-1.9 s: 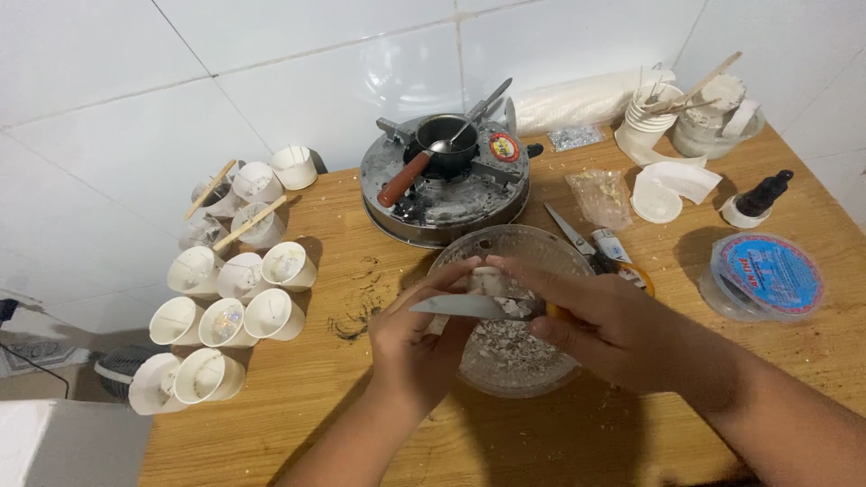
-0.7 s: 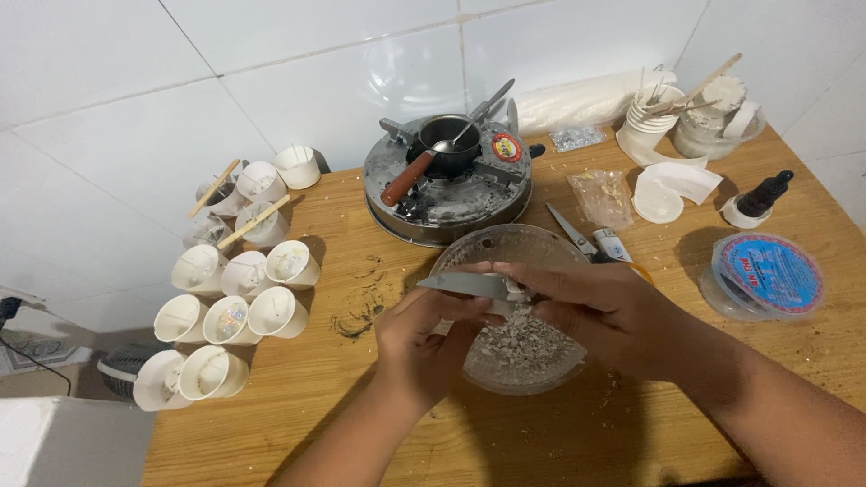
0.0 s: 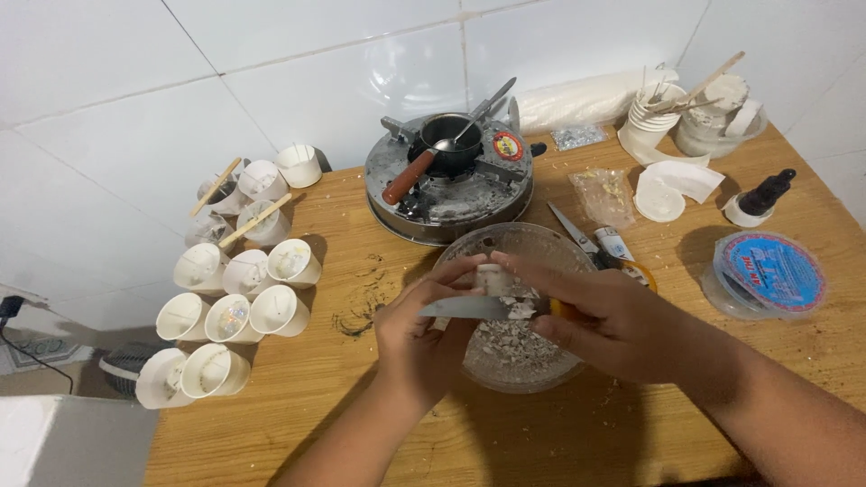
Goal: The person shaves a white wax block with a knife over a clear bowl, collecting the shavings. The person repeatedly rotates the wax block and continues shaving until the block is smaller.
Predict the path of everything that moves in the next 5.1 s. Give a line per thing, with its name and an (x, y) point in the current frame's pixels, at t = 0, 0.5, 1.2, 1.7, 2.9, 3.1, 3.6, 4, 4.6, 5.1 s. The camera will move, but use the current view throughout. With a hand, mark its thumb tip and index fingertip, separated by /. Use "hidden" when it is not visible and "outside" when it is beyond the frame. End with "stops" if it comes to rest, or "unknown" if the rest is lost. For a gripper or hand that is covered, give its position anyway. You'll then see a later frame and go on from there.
knife with orange handle: (516, 310) (518, 290) (516, 314) (516, 303) (519, 307) (521, 293) (520, 306) (522, 289) (521, 290) (521, 308)
left hand: (490, 300)/(474, 303) (495, 308)/(483, 315) (485, 303)/(475, 267) (491, 301)/(491, 286) (493, 296)/(496, 290) (498, 302)/(498, 298) (497, 304)/(491, 287) (499, 309)/(498, 303) (503, 306)/(500, 305) (494, 297)/(495, 286)
right hand: (539, 325)/(501, 255) (545, 309)/(504, 267) (538, 330)/(501, 260) (538, 322)/(501, 264) (541, 325)/(505, 259) (545, 312)/(502, 268) (543, 322)/(503, 266) (546, 308)/(506, 271) (545, 307)/(501, 268) (542, 326)/(504, 257)

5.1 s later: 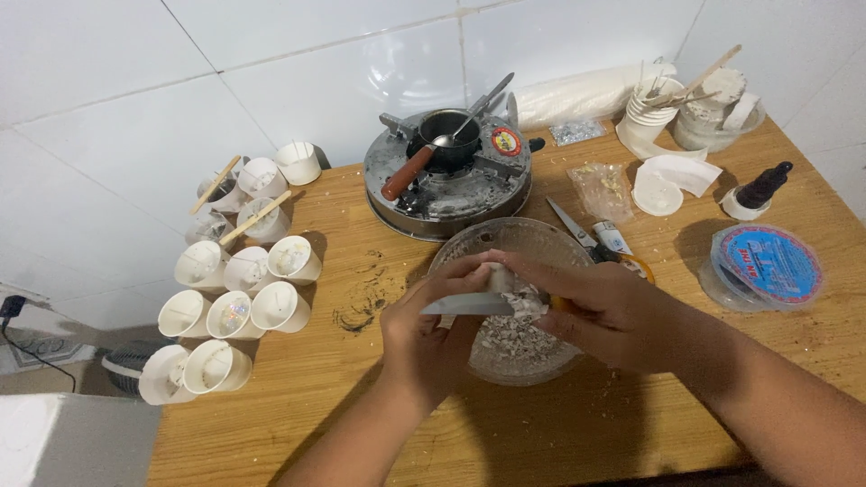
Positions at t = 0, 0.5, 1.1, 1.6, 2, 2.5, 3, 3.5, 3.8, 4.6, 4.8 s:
knife with orange handle: (520, 303) (520, 287) (519, 297) (520, 276) (514, 272) (533, 273) (542, 271) (540, 266) (541, 260) (517, 263) (517, 265)
white wax block: (498, 284) (498, 293) (498, 285) (496, 289) (477, 287) (486, 280) (468, 273) (463, 275) (451, 287) (516, 321) (507, 312)
left hand: (492, 292)/(493, 280) (499, 300)/(502, 298) (494, 290)/(501, 292) (493, 299)/(489, 295) (480, 307)/(444, 257) (496, 300)/(455, 246) (489, 295)/(444, 241) (474, 289)/(438, 240) (473, 304)/(426, 246) (525, 329)/(527, 275) (520, 325)/(494, 245)
right hand: (542, 320)/(503, 252) (542, 304)/(499, 263) (539, 312)/(499, 259) (541, 297)/(503, 251) (524, 304)/(526, 222) (563, 271)/(541, 230) (555, 285)/(539, 245) (540, 283)/(541, 236) (545, 280)/(545, 224) (539, 279)/(542, 211) (540, 279)/(533, 213)

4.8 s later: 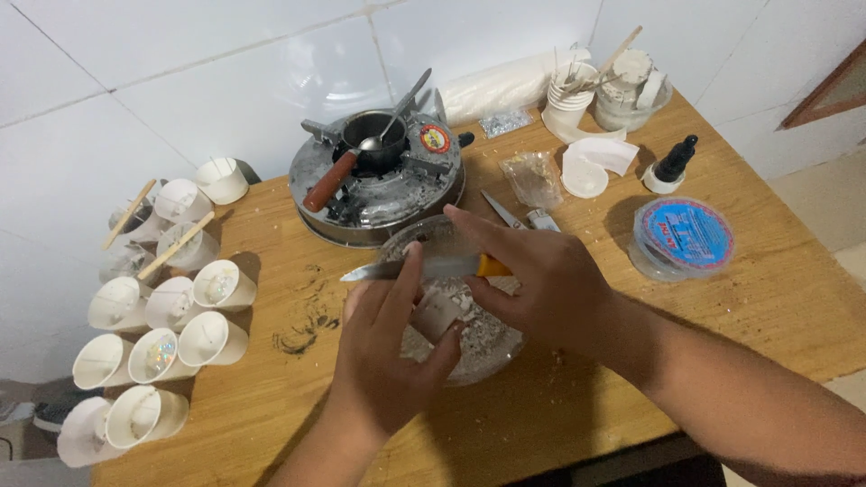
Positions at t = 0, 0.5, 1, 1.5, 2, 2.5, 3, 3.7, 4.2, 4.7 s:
knife with orange handle: (444, 266) (459, 241) (468, 243) (467, 211) (447, 282) (424, 310) (444, 249) (420, 298) (422, 318) (413, 311)
white wax block: (437, 315) (414, 310) (390, 306) (391, 258) (390, 272) (380, 290) (355, 285) (378, 273) (394, 286) (398, 287)
left hand: (453, 326)/(415, 250) (422, 319)/(385, 269) (406, 317)/(352, 293) (409, 282)/(356, 232) (399, 296)/(370, 288) (392, 316)/(357, 289) (394, 306)/(321, 301) (403, 317)/(350, 281) (391, 319)/(353, 235) (393, 296)/(393, 257)
right hand: (470, 277)/(451, 213) (490, 262)/(482, 180) (505, 254)/(497, 237) (487, 239)/(474, 181) (474, 293)/(437, 229) (451, 322)/(407, 264) (460, 277)/(429, 222) (448, 307)/(406, 251) (448, 324)/(407, 250) (438, 317)/(396, 261)

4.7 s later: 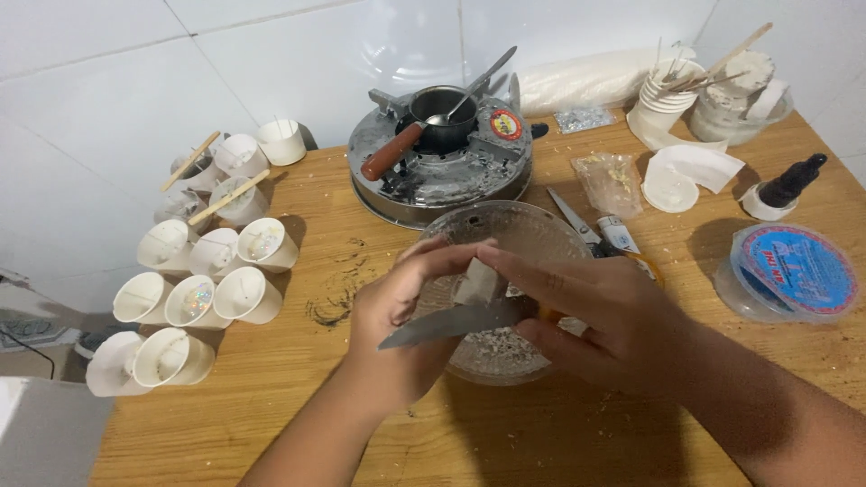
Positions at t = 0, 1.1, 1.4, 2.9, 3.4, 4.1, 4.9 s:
knife with orange handle: (498, 314) (501, 298) (502, 287) (508, 304) (500, 304) (498, 288) (495, 296)
left hand: (471, 293)/(480, 251) (482, 305)/(471, 259) (486, 309)/(481, 272) (482, 297)/(472, 256) stops
right hand: (522, 325)/(489, 254) (530, 316)/(491, 254) (534, 306)/(491, 254) (543, 320)/(496, 244) (534, 318)/(491, 254) (534, 312)/(492, 253) (532, 319)/(490, 246)

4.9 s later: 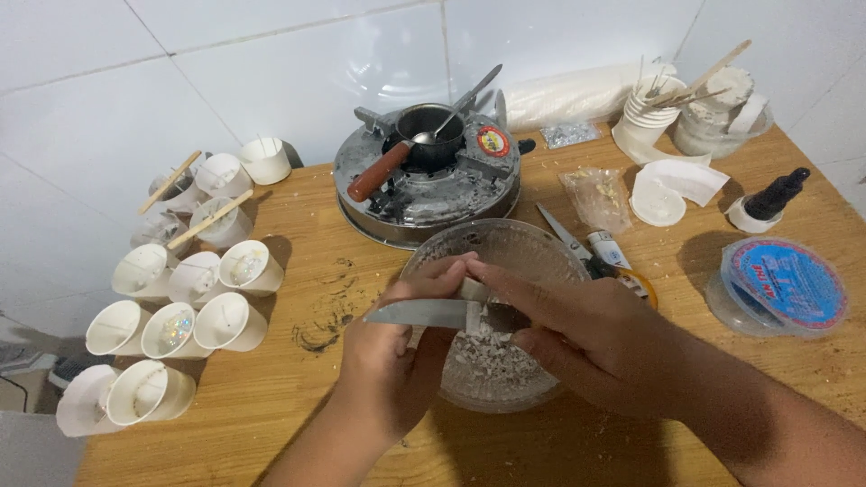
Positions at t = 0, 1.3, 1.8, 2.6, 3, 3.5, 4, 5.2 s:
knife with orange handle: (484, 317) (493, 300) (495, 319) (497, 320) (499, 298) (500, 324) (499, 307) (505, 319)
left hand: (466, 316)/(460, 272) (470, 312)/(463, 270) (469, 308)/(463, 287) (470, 305)/(466, 286) (467, 310)/(467, 273) (476, 309)/(462, 290) (468, 308)/(469, 279) (464, 300)/(462, 264)
right hand: (523, 339)/(479, 266) (531, 329)/(487, 271) (530, 335)/(486, 264) (530, 335)/(484, 269) (534, 321)/(491, 273) (530, 339)/(485, 269) (529, 330)/(484, 270) (534, 337)/(484, 256)

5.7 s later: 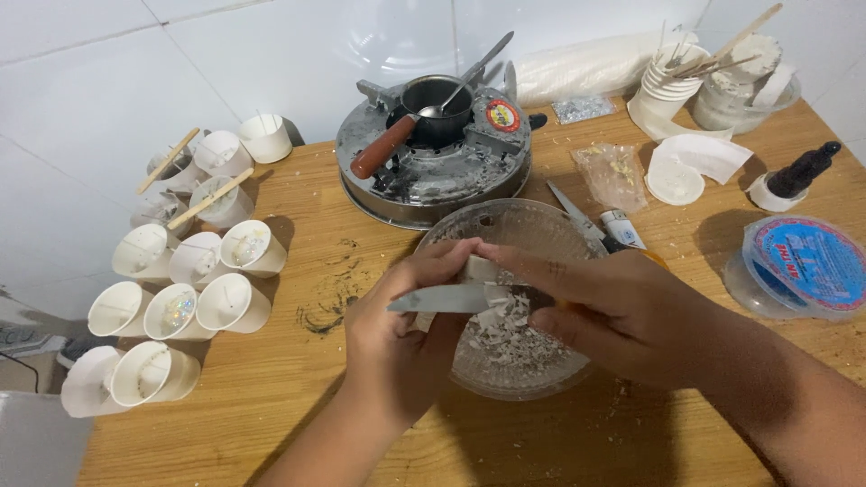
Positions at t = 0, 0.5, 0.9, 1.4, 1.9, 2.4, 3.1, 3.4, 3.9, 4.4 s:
knife with orange handle: (505, 298) (511, 279) (507, 305) (514, 295) (511, 299) (516, 306) (515, 280) (515, 309) (517, 285) (513, 307)
left hand: (476, 292)/(467, 252) (491, 302)/(476, 262) (483, 298)/(472, 248) (498, 315)/(474, 264) (492, 307)/(473, 251) (494, 310)/(472, 261) (500, 313)/(475, 256) (496, 300)/(475, 254) (500, 315)/(473, 266) (484, 305)/(474, 253)

